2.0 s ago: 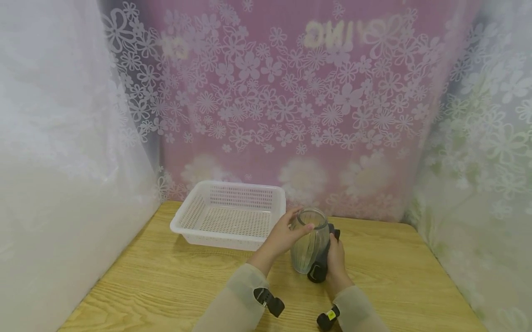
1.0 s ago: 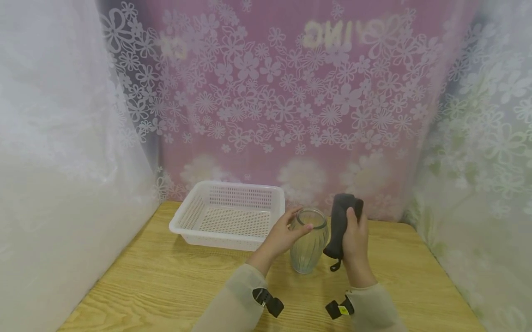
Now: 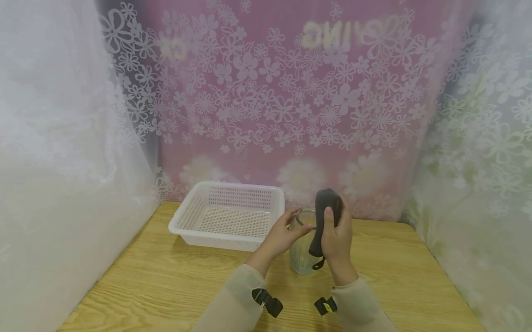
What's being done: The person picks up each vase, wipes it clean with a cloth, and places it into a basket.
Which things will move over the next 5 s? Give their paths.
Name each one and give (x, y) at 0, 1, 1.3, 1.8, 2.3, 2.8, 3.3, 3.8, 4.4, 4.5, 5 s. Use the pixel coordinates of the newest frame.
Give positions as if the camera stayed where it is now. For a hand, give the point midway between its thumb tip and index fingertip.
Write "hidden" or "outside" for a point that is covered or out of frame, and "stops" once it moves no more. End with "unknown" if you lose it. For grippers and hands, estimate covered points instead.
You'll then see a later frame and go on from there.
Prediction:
dark gray cloth: (323, 218) (331, 228) (330, 235) (327, 243) (326, 248) (324, 251) (330, 243) (339, 229) (330, 217) (327, 217) (326, 219)
right hand: (338, 199) (345, 209) (344, 215) (341, 223) (338, 228) (337, 229) (345, 224) (355, 206) (344, 198) stops

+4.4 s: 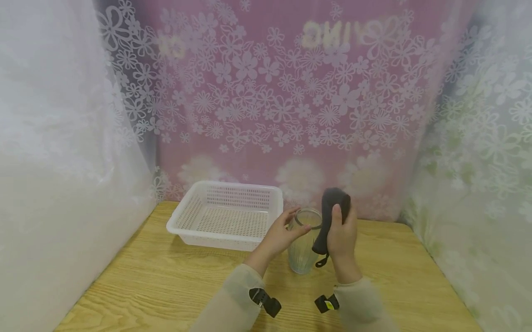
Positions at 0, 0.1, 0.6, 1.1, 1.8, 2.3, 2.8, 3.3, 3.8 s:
dark gray cloth: (329, 218) (326, 218) (325, 219) (330, 229) (326, 245) (325, 248) (329, 245) (340, 229) (334, 219)
right hand: (343, 199) (340, 199) (340, 200) (347, 207) (340, 224) (339, 228) (346, 225) (359, 207) (349, 199)

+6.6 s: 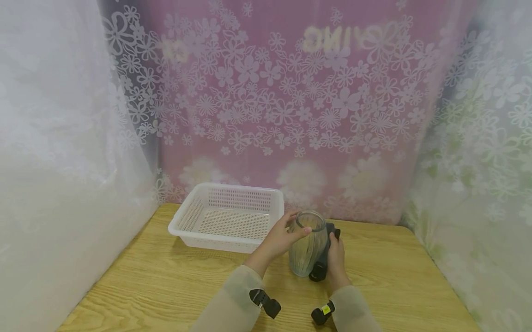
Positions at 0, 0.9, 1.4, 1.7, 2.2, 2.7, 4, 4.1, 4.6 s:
dark gray cloth: (324, 253) (335, 242) (339, 234) (339, 231) (335, 225) (319, 223) (325, 236) (324, 239) (321, 259)
right hand: (338, 232) (353, 222) (356, 213) (356, 209) (345, 204) (331, 203) (337, 212) (337, 216) (327, 232)

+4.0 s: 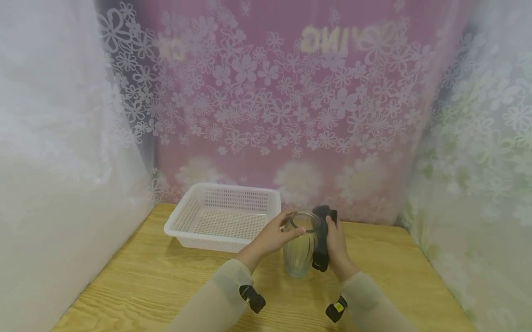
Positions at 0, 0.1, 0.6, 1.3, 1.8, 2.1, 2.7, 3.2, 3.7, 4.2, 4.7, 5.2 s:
dark gray cloth: (322, 236) (321, 240) (318, 259) (316, 264) (323, 255) (328, 247) (330, 227) (317, 222) (317, 221) (323, 229) (322, 243) (319, 257)
right hand: (334, 213) (334, 217) (324, 233) (318, 236) (333, 230) (339, 223) (343, 206) (330, 202) (330, 201) (338, 205) (334, 222) (328, 232)

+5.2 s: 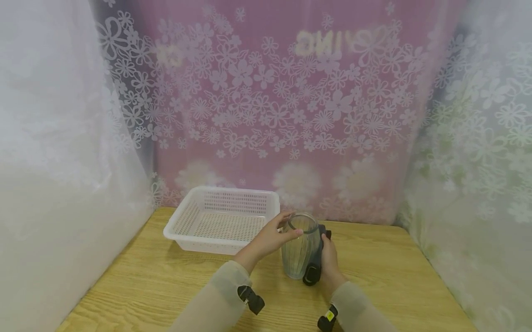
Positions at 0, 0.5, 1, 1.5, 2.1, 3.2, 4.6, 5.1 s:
dark gray cloth: (318, 257) (319, 255) (327, 238) (330, 221) (315, 221) (323, 226) (319, 253) (320, 252)
right hand: (326, 232) (330, 231) (341, 216) (343, 201) (330, 199) (340, 203) (330, 231) (332, 231)

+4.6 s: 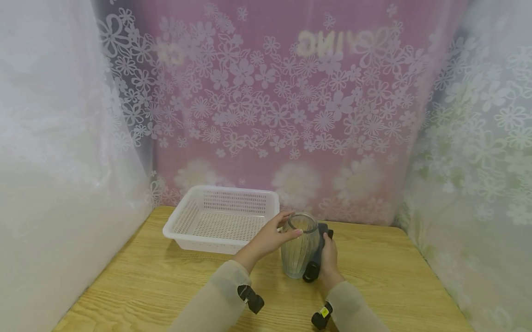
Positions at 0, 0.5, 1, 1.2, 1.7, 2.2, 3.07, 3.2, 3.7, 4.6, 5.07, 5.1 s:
dark gray cloth: (318, 254) (319, 253) (329, 237) (331, 229) (329, 218) (318, 219) (322, 223) (322, 226) (321, 239) (320, 249) (325, 246) (325, 246)
right hand: (329, 232) (331, 232) (346, 216) (349, 208) (343, 198) (332, 199) (339, 201) (342, 203) (337, 218) (333, 230) (342, 228) (343, 227)

